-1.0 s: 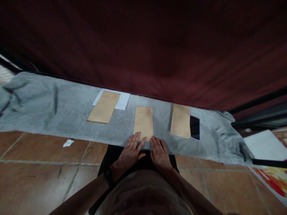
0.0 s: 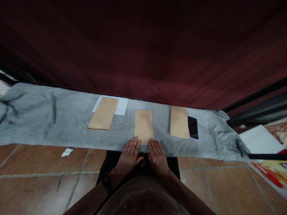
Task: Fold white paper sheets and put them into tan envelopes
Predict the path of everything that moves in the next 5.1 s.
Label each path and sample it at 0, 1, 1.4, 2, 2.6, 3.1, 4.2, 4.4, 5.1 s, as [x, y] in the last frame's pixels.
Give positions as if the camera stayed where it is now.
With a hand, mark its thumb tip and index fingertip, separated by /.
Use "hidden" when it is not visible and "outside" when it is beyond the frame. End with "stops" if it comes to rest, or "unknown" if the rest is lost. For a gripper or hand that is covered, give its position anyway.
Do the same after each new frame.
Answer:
left hand: [142, 155]/[141, 142] [142, 157]/[144, 145] [142, 156]/[142, 144] [154, 133]/[151, 124] [154, 123]/[151, 115] [151, 139]/[151, 131] [143, 158]/[143, 145] [142, 157]/[143, 145] [145, 159]/[144, 145]
right hand: [151, 153]/[149, 143] [146, 156]/[143, 145] [147, 156]/[145, 144] [145, 155]/[145, 145] [146, 155]/[145, 143] [146, 155]/[145, 146] [148, 156]/[146, 144] [147, 156]/[144, 144] [151, 156]/[147, 145]

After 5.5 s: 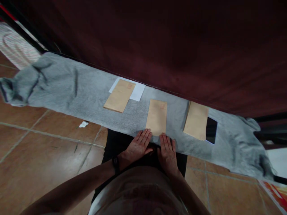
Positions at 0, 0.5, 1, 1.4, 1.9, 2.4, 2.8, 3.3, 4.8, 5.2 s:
tan envelope: [157, 117] [156, 117] [156, 117] [157, 117] [163, 113] [158, 113] [156, 115] stops
left hand: [152, 149]/[153, 134] [150, 148]/[149, 134] [145, 139]/[149, 132] [148, 131]/[147, 123] [156, 122]/[154, 117] [156, 129]/[153, 122] [148, 129]/[148, 122] [166, 120]/[165, 111] [158, 145]/[159, 130] [153, 146]/[156, 133]
right hand: [160, 147]/[161, 136] [156, 147]/[156, 135] [156, 145]/[155, 135] [157, 143]/[155, 134] [169, 129]/[165, 132] [161, 134]/[157, 136] [156, 141]/[157, 131] [157, 142]/[157, 132] [158, 144]/[158, 132] [163, 145]/[163, 134]

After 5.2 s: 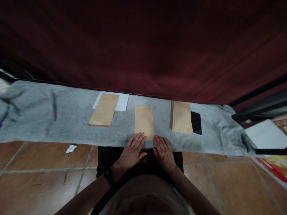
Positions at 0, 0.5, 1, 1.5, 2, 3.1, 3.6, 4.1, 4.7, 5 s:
tan envelope: [144, 122] [144, 122] [143, 123] [144, 122] [144, 121] [144, 122] [145, 124] [156, 119] [185, 117] [184, 118]
left hand: [146, 152]/[147, 138] [147, 154]/[146, 139] [146, 155]/[146, 140] [146, 154]/[146, 140] [138, 143]/[143, 137] [143, 136]/[141, 136] [140, 136]/[137, 137] [154, 134]/[151, 132] [149, 141]/[147, 141] [140, 138]/[140, 139]
right hand: [155, 148]/[153, 138] [149, 149]/[145, 140] [153, 151]/[151, 141] [150, 150]/[146, 140] [155, 140]/[153, 135] [147, 138]/[147, 138] [153, 138]/[152, 134] [161, 136]/[156, 129] [184, 128]/[184, 130] [183, 129]/[178, 132]

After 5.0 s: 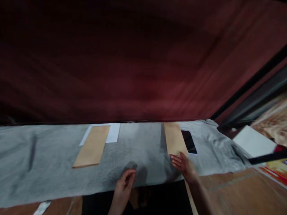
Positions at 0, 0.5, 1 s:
stack of tan envelopes: [92, 146] [92, 146] [76, 153]
left hand: [134, 174]/[134, 175] [89, 156]/[74, 153] [68, 163]/[63, 167]
right hand: [177, 152]/[173, 155] [150, 155]/[148, 156] [109, 137]/[112, 139]

